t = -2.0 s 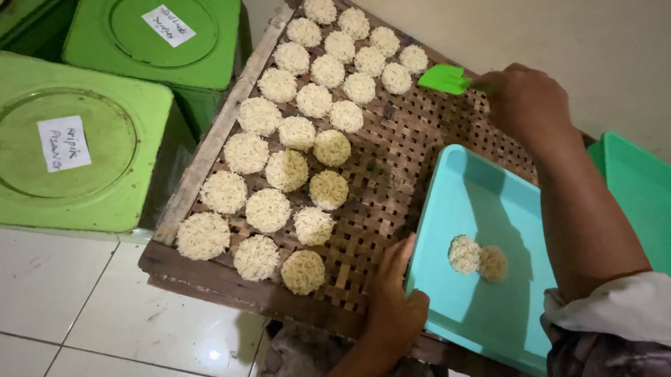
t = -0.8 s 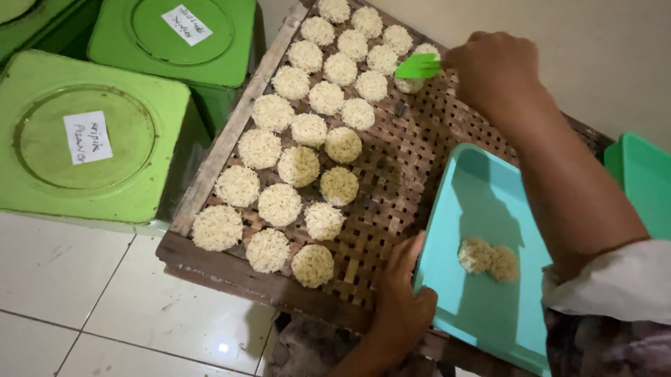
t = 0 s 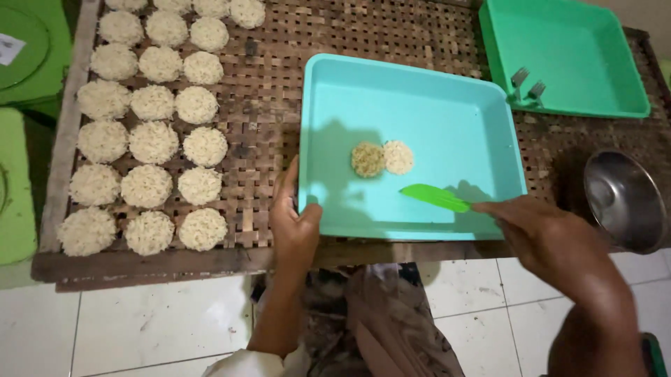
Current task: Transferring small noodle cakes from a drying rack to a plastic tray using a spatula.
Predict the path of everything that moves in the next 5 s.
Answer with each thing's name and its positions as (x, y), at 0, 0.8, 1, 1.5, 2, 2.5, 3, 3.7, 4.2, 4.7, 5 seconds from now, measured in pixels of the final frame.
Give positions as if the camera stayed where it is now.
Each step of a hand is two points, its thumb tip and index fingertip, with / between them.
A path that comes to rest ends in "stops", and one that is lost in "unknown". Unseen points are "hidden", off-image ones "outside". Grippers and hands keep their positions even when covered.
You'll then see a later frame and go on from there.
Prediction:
green plastic spatula: (451, 201) (452, 158) (481, 146) (424, 133) (425, 111) (444, 114) (446, 131) (429, 123) (440, 118) (464, 129) (456, 134)
small round noodle cake: (397, 157) (409, 143) (408, 143) (406, 144) (403, 140) (408, 142) stops
right hand: (504, 231)/(483, 205) (497, 187)/(476, 165) (522, 184)/(506, 160) (484, 155)/(446, 129) (501, 99)/(454, 97) (511, 103)/(482, 102) (510, 138)/(477, 123) (493, 119)/(460, 106) (508, 117)/(473, 107) (524, 150)/(492, 130) (516, 153)/(485, 139)

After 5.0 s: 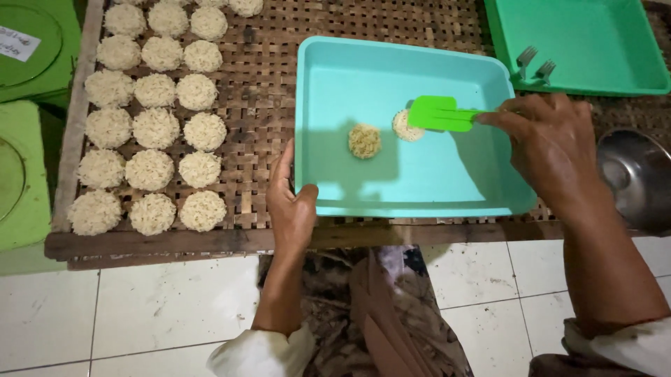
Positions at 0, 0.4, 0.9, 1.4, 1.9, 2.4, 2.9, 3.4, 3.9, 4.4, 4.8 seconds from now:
green plastic spatula: (454, 115) (455, 122) (452, 122) (451, 120) (446, 118) (448, 125) (432, 100) (454, 113) (457, 104) (450, 121) (449, 124)
right hand: (516, 132)/(484, 120) (520, 135)/(486, 123) (516, 128)/(481, 121) (522, 131)/(486, 124) (511, 124)/(476, 120) (517, 131)/(480, 125) (500, 90)/(463, 90) (513, 125)/(476, 110) (511, 126)/(487, 105) (506, 140)/(480, 124) (508, 146)/(478, 122)

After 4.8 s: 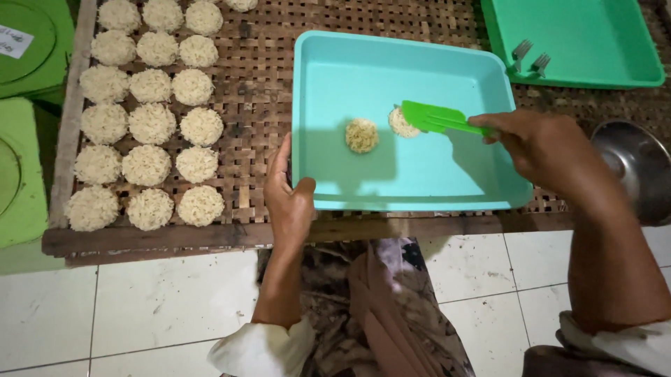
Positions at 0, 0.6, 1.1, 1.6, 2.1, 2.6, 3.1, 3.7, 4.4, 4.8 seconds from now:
green plastic spatula: (447, 119) (442, 118) (457, 111) (453, 122) (448, 135) (449, 130) (418, 119) (497, 116) (481, 104) (501, 110)
small round noodle cake: (405, 120) (406, 122) (406, 123) (405, 122) (404, 120) (417, 115) (430, 110) (443, 112) stops
left hand: (308, 186)/(288, 135) (310, 186)/(291, 137) (310, 185)/(288, 136) (313, 179)/(289, 136) (316, 165)/(287, 138) (310, 185)/(290, 136) (311, 187)/(289, 137) (308, 189)/(288, 138) stops
right hand: (505, 141)/(475, 117) (499, 135)/(473, 116) (515, 131)/(491, 111) (509, 141)/(483, 122) (511, 144)/(482, 133) (512, 166)/(478, 136) (470, 153)/(443, 124) (562, 142)/(533, 121) (554, 112)/(514, 90) (568, 126)/(538, 101)

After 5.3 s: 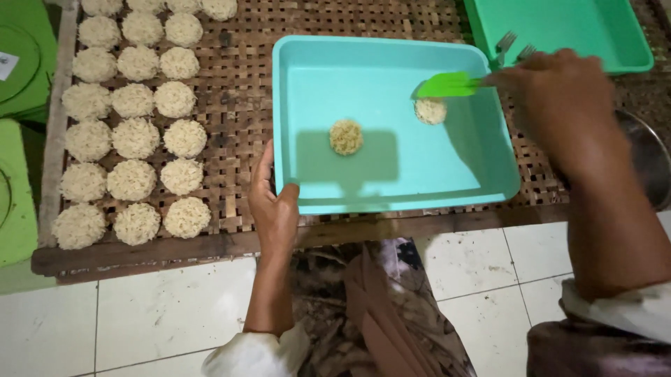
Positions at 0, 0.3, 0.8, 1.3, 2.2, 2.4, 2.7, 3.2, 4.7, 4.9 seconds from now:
green plastic spatula: (458, 85) (458, 77) (491, 86) (478, 109) (458, 98) (457, 84) (454, 91) (476, 98) (482, 103) (467, 94)
right hand: (517, 98)/(490, 76) (508, 59)/(494, 52) (572, 90)/(533, 72) (548, 105)/(510, 95) (526, 100)/(493, 90) (518, 90)/(489, 72) (532, 93)/(488, 75) (546, 106)/(514, 94) (527, 118)/(508, 103) (537, 104)/(503, 85)

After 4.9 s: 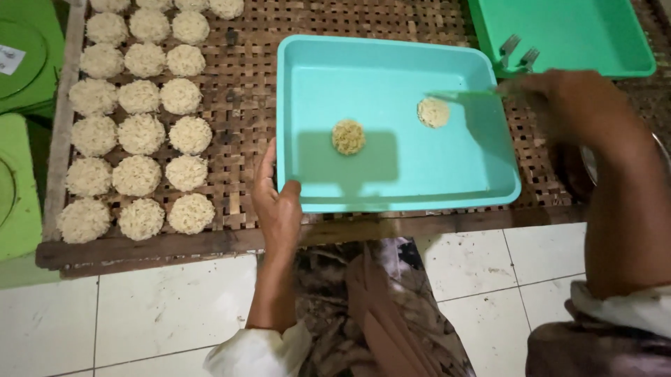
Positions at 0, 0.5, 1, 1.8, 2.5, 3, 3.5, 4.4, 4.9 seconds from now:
green plastic spatula: (470, 95) (491, 129) (477, 79) (466, 98) (469, 69) (469, 107) (477, 94) (447, 89) (441, 127)
small round noodle cake: (433, 112) (436, 114) (426, 99) (420, 87) (414, 97) (413, 95) stops
right hand: (539, 105)/(506, 86) (563, 121)/(531, 121) (531, 93)/(516, 80) (543, 118)/(499, 91) (514, 86)/(500, 71) (530, 117)/(501, 105) (543, 111)/(522, 93) (500, 100)/(478, 90) (481, 163)/(463, 141)

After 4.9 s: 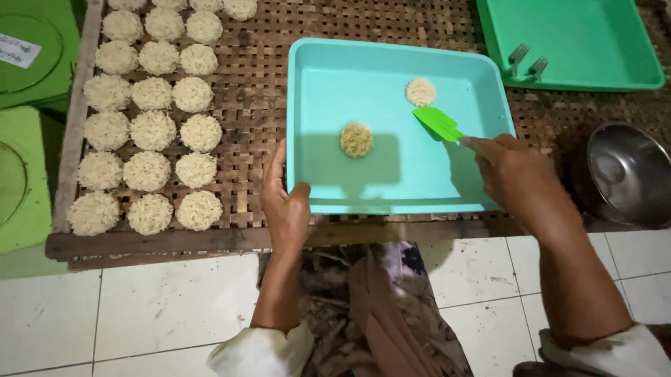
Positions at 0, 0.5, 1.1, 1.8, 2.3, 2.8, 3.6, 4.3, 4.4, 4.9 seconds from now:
green plastic spatula: (446, 129) (440, 107) (314, 37) (248, 23) (252, 17) (258, 19) (265, 5) (242, 7) (243, 7) outside
small round noodle cake: (420, 92) (423, 82) (263, 18) (210, 32) (213, 30) (216, 32) (220, 31) (208, 36) stops
right hand: (485, 166)/(467, 143) (460, 136)/(449, 115) (354, 53)/(334, 26) (272, 30)/(263, 17) (281, 2)/outside (281, 4)/(277, 6) outside outside outside outside

